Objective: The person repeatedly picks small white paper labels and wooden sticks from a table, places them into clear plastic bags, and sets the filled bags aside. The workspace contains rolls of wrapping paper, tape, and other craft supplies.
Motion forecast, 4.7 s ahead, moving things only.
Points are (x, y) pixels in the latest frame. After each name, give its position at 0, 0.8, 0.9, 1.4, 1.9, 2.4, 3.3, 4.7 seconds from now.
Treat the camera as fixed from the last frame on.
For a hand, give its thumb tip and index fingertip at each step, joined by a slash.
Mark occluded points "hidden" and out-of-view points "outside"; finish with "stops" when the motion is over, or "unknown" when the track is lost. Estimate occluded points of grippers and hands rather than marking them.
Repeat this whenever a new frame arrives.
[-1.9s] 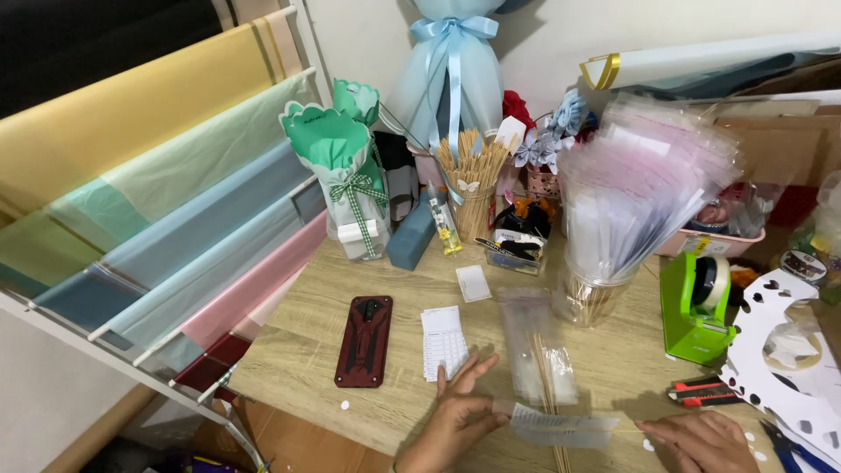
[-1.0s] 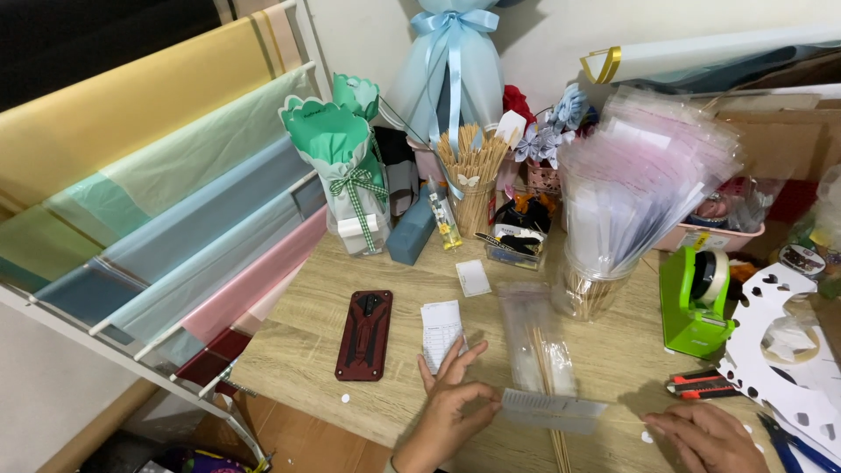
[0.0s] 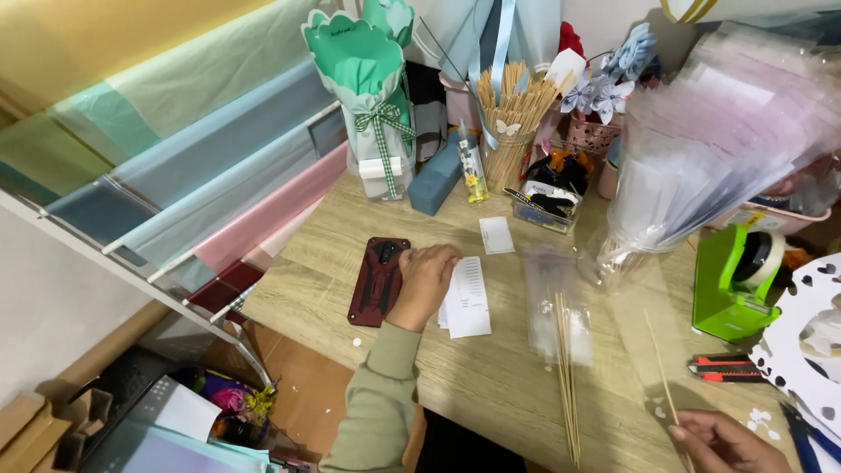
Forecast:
clear plastic sleeve on a wooden stick: (647, 322) (562, 332) stops
white printed paper slip: (468, 297) (467, 279) (467, 279) (466, 288) stops
clear plastic sleeve on a wooden stick: hidden hidden hidden hidden hidden hidden (712, 166) (601, 360)
white printed paper slip: hidden hidden hidden hidden hidden hidden (721, 156) (593, 358)
left hand: (452, 259)/(462, 263) (487, 307)/(453, 262) (491, 305)/(454, 262) (506, 316)/(493, 304) (545, 375)/(535, 376) (460, 307)/(460, 305) (450, 307)/(453, 302) (516, 346)/(508, 328)
right hand: (670, 430)/(675, 406) (572, 390)/(578, 376) (571, 390)/(576, 376) (591, 389)/(592, 379) (601, 396)/(598, 380) (647, 247)/(679, 228) (731, 180)/(743, 185) (695, 414)/(681, 390)

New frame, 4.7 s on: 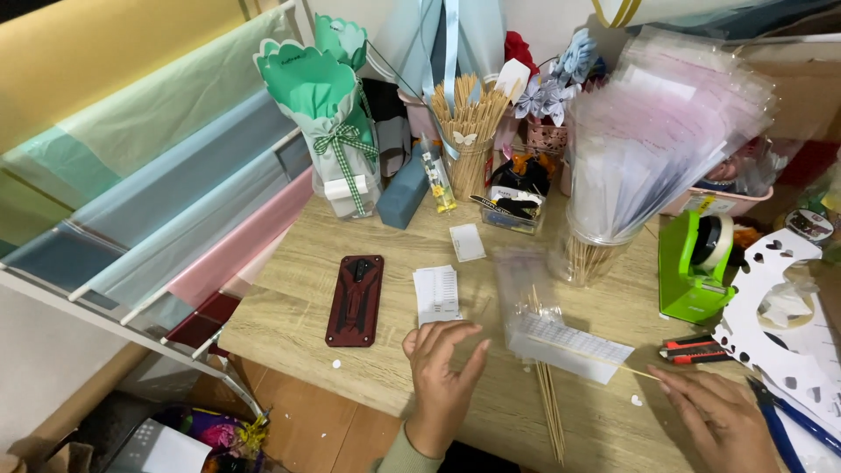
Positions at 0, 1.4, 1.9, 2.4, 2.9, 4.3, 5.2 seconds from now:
clear plastic sleeve on a wooden stick: (578, 351) (580, 379) (573, 377) (572, 346) (583, 306) (543, 331) (545, 334)
white printed paper slip: (570, 349) (567, 377) (547, 372) (476, 325) (438, 299) (444, 284) (451, 295)
left hand: (490, 347)/(481, 330) (509, 396)/(514, 363) (502, 406)/(508, 373) (431, 337)/(431, 324) (424, 261)/(434, 265) (464, 298)/(429, 256) (471, 272)/(439, 255)
right hand: (670, 394)/(655, 372) (681, 402)/(651, 385) (672, 396)/(650, 378) (700, 395)/(693, 374) (625, 412)/(631, 396) (551, 396)/(551, 375) (553, 399)/(549, 382)

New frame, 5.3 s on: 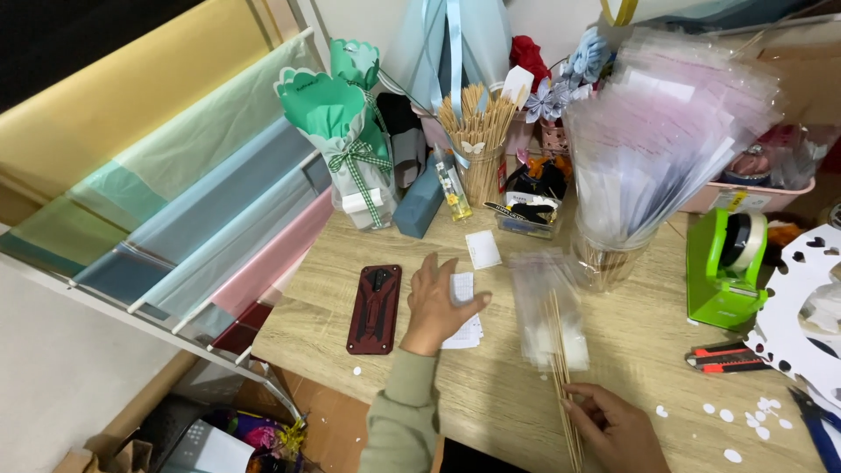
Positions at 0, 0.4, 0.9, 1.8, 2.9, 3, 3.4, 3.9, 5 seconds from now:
clear plastic sleeve on a wooden stick: (557, 342) (556, 339) (552, 338) (554, 340) (532, 344) stops
clear plastic sleeve on a wooden stick: hidden hidden hidden hidden hidden hidden hidden (638, 169) (570, 353)
white printed paper slip: hidden hidden hidden hidden hidden hidden hidden (651, 157) (564, 348)
left hand: (490, 295)/(455, 257) (459, 361)/(449, 268) (471, 352)/(455, 266) (487, 323)/(438, 278) (467, 315)/(434, 278) (466, 316)/(434, 278) (465, 315)/(434, 279) (457, 307)/(432, 279) (509, 355)/(470, 321)
right hand: (569, 409)/(564, 392) (566, 410)/(561, 393) (565, 409)/(561, 395) (571, 401)/(567, 387) (607, 238)/(634, 227) (598, 237)/(631, 224) (585, 236)/(600, 226) (653, 201)/(658, 201) (671, 408)/(660, 393)

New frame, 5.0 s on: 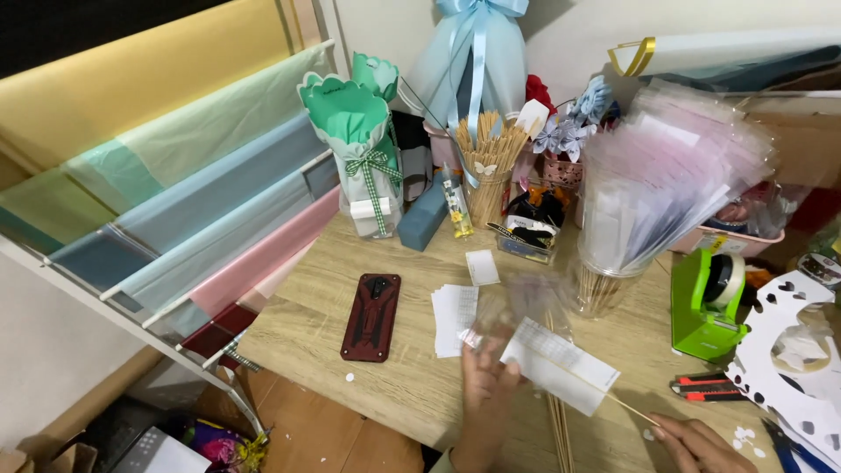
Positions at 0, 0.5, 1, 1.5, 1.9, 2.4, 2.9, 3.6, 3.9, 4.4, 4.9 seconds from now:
clear plastic sleeve on a wooden stick: (568, 369) (593, 381) (596, 403) (590, 414) (591, 405) (586, 398) (587, 379) (598, 338) (597, 327) (546, 359) (546, 359)
white printed paper slip: (560, 365) (578, 378) (568, 399) (559, 412) (555, 400) (554, 391) (510, 359) (440, 353) (440, 353) (439, 342) (443, 326)
left hand: (513, 364)/(472, 331) (522, 365)/(515, 339) (517, 393)/(526, 377) (515, 435)/(525, 398) (503, 436)/(514, 399) (496, 425)/(509, 392) (461, 379)/(468, 352) (439, 279)/(438, 275) (438, 296)/(440, 287) (464, 384)/(451, 357) (448, 366)/(452, 349)
right hand: (658, 428)/(648, 413) (690, 444)/(675, 421) (685, 455)/(668, 432) (692, 457)/(670, 438) (679, 447)/(664, 434) (691, 438)/(661, 413) (705, 426)/(685, 409) (699, 438)/(698, 422) (671, 437)/(667, 421) (578, 453)/(576, 418) (584, 454)/(582, 416)

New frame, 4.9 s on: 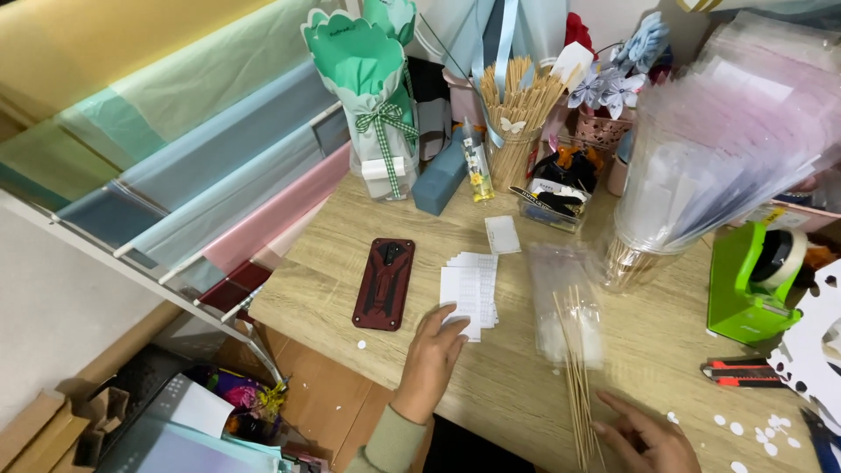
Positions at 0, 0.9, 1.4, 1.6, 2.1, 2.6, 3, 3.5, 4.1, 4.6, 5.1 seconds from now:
white printed paper slip: (460, 300) (484, 288) stops
clear plastic sleeve on a wooden stick: hidden hidden hidden hidden hidden hidden hidden (654, 203) (659, 197) (801, 236) (580, 334)
white printed paper slip: hidden hidden hidden hidden hidden hidden hidden (653, 199) (659, 188) (786, 229) (580, 334)
left hand: (463, 336)/(468, 320) (566, 401)/(552, 389) (547, 384)/(537, 374) (563, 370)/(506, 309) (492, 311)/(434, 265) (504, 294)/(466, 235) (507, 279)/(457, 234) (494, 272)/(480, 239) (495, 274)/(489, 247) (506, 283)/(497, 263) (566, 337)/(584, 335)
right hand: (600, 429)/(600, 392) (568, 422)/(573, 385) (574, 409)/(586, 382) (586, 387)/(608, 337) (664, 370)/(666, 344) (668, 376)/(667, 354) (678, 329)/(679, 300) (648, 230)/(669, 243) (679, 229)/(690, 214) (819, 269)/outside (616, 389)/(630, 357)

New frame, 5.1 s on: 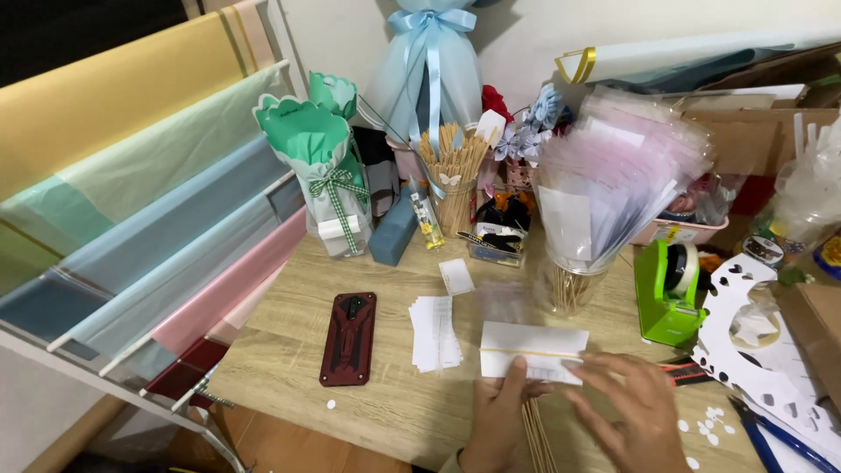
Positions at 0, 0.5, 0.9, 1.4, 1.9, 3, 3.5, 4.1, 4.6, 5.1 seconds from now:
clear plastic sleeve on a wooden stick: (532, 353) (564, 375) (570, 392) (563, 407) (566, 411) (618, 334) (555, 343) (523, 368) stops
white printed paper slip: (532, 353) (564, 375) (564, 391) (558, 408) (560, 412) (433, 329) stops
left hand: (522, 358)/(537, 355) (479, 358)/(450, 323) (484, 373)/(478, 381) (501, 401)/(508, 405) (505, 421)/(502, 413) (403, 295)/(411, 294) (460, 317)/(416, 285) (458, 326)/(412, 292) (435, 320)/(416, 292) (432, 321)/(417, 295)
right hand: (569, 398)/(575, 366) (654, 407)/(637, 388) (660, 414)/(639, 397) (658, 412)/(637, 400) (668, 420)/(641, 400) (681, 426)/(679, 406) (591, 439)/(593, 416) (546, 436)/(546, 397) (582, 266)/(601, 250) (594, 247)/(596, 243)

